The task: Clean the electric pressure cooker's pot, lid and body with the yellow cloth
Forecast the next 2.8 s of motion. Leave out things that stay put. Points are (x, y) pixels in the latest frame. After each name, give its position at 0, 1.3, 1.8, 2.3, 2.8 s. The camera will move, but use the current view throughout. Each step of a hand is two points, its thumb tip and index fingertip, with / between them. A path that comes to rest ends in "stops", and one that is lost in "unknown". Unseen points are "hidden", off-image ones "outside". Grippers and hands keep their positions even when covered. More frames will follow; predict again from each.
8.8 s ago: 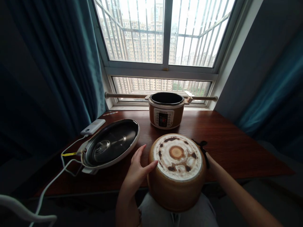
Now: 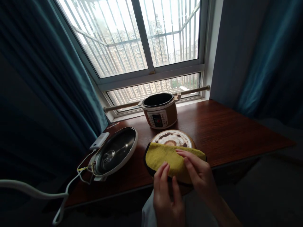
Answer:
brown inner pot: (172, 151) (172, 162) (174, 164) (175, 162) (173, 158)
yellow cloth with black trim: (173, 161) hidden (169, 142) (152, 152) (163, 183)
right hand: (186, 160)/(178, 153) (192, 157)/(186, 149) stops

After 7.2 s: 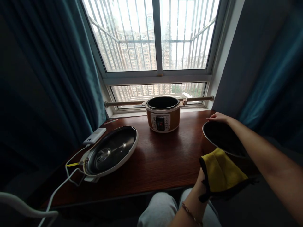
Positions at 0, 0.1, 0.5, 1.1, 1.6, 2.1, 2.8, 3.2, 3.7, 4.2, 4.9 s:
yellow cloth with black trim: hidden hidden (115, 154) (129, 150) (132, 150) (161, 167) (179, 169) (177, 168) (179, 170) (171, 175) (135, 170)
round pressure cooker lid: (112, 151) (112, 151) (112, 151) (111, 152) (113, 151) (143, 160) (166, 154) stops
right hand: (206, 119)/(210, 123) (206, 119)/(210, 122) (183, 124)/(181, 126) (127, 151)/(127, 152) (129, 152)/(131, 151) (160, 169)/(160, 171) (175, 169)/(175, 169) (176, 170)/(172, 168) (188, 153)/(194, 161) (183, 158)/(188, 175) (183, 156)/(188, 174)

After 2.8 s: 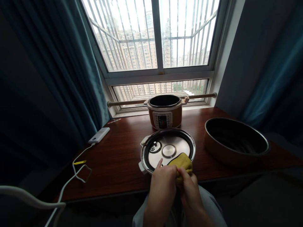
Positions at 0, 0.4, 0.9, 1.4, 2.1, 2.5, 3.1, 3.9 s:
yellow cloth with black trim: (182, 166) (180, 165) (181, 167) (174, 171) (138, 167) (143, 166) (155, 169) (148, 136)
left hand: (171, 173)/(177, 178) (173, 180)/(182, 167) (180, 176)/(188, 168) (174, 181)/(187, 171) (134, 180)/(141, 165) (145, 173)/(147, 162) (146, 183)/(164, 176) (146, 140)/(150, 136)
right hand: (178, 166)/(178, 166) (179, 167)/(175, 165) (190, 150)/(197, 158) (185, 155)/(191, 172) (186, 153)/(191, 171) (187, 151)/(192, 167) stops

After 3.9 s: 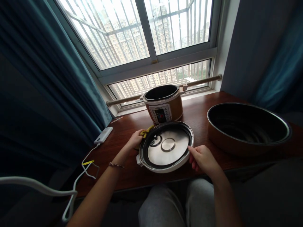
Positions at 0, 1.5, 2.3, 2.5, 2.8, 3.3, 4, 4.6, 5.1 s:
yellow cloth with black trim: (146, 132) (188, 141) (150, 154) (140, 132) (151, 130) (168, 133) (167, 140) (167, 149) (164, 150)
left hand: (144, 137)/(148, 132) (176, 148)/(187, 144) (139, 156)/(145, 159) (140, 142)/(146, 140) (153, 136)/(160, 128) (166, 144)/(176, 137) unknown
right hand: (186, 146)/(190, 162) (186, 149)/(186, 162) (185, 147)/(187, 163) (186, 147)/(187, 162) (186, 147)/(188, 162) (185, 146)/(187, 162) (186, 146)/(188, 161) (183, 147)/(188, 162) (170, 147)/(176, 154)

